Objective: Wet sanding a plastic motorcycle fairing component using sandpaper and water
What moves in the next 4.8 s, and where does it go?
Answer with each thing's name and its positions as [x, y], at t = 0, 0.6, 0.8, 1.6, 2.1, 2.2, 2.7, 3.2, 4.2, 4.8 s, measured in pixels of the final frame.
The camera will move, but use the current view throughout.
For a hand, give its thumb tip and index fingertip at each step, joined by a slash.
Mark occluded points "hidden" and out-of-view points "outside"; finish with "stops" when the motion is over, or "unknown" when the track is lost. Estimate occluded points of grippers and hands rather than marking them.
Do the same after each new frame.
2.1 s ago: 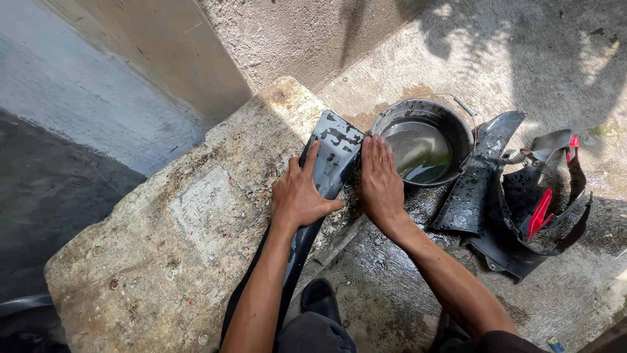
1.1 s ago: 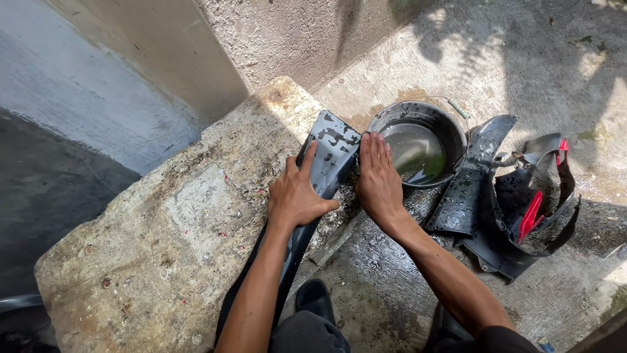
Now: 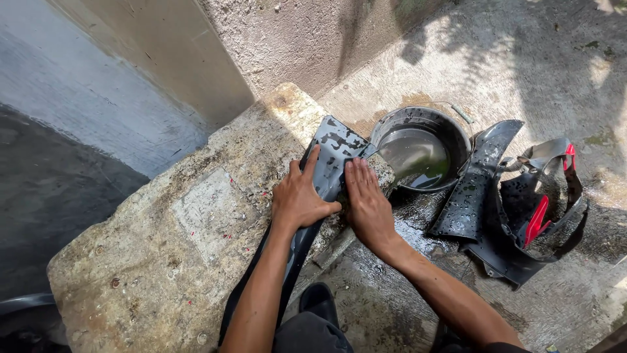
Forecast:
right hand: [368, 201]/[350, 162] [377, 179]/[366, 142] [368, 198]/[350, 160] [373, 196]/[355, 157] [366, 202]/[347, 164] [375, 187]/[361, 149] [379, 185]/[365, 146] [377, 184]/[365, 145] [358, 197]/[338, 170] [359, 177]/[353, 162]

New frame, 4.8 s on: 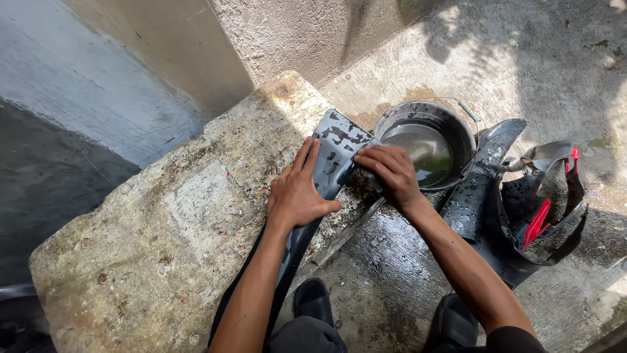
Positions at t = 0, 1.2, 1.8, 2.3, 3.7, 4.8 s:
small gray folded sandpaper: [373, 180] [374, 182] [368, 186] [357, 209] [380, 172] [366, 191]
right hand: [362, 173]/[355, 157] [363, 175]/[354, 162] [359, 173]/[352, 162] [348, 191]/[340, 183] [366, 158]/[362, 153] [358, 172]/[350, 166]

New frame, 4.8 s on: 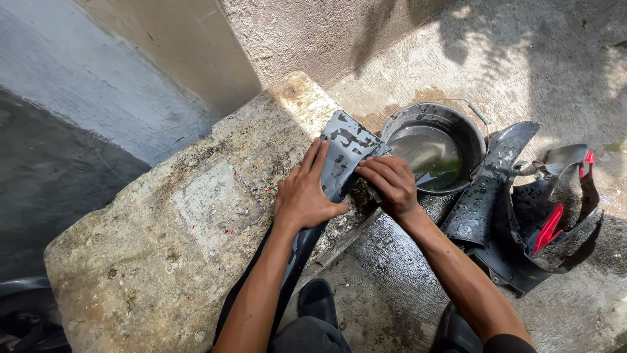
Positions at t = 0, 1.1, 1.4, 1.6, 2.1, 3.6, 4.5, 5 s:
small gray folded sandpaper: [373, 192] [367, 201] [373, 190] [381, 189] [388, 171] [381, 184] [389, 175] [371, 199]
right hand: [365, 173]/[357, 166] [359, 179]/[351, 175] [362, 170]/[358, 165] [364, 171]/[360, 165] [376, 155]/[371, 151] [366, 166]/[360, 163] [379, 158]/[371, 155] [361, 174]/[356, 171]

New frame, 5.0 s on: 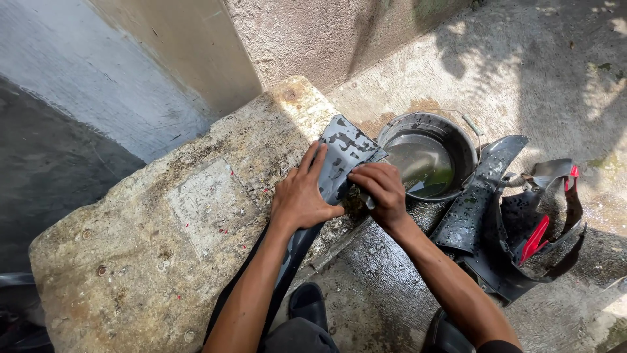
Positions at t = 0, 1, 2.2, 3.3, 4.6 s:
small gray folded sandpaper: [367, 200] [383, 177] [392, 179] [380, 191] [388, 176]
right hand: [358, 175]/[352, 172] [370, 161]/[363, 159] [382, 159]/[375, 156] [366, 169]/[359, 169] [376, 158]/[369, 157]

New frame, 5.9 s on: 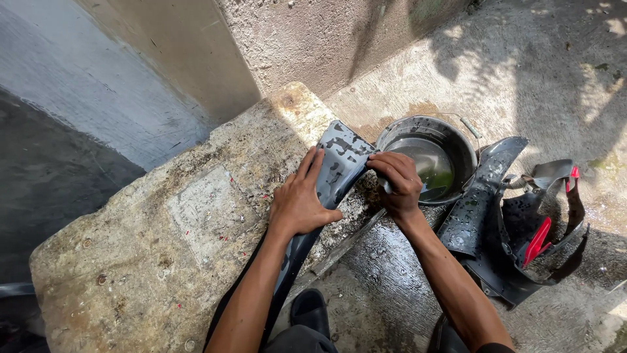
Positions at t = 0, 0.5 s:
small gray folded sandpaper: [385, 184] [374, 198]
right hand: [372, 168]/[366, 166] [365, 175]/[357, 176]

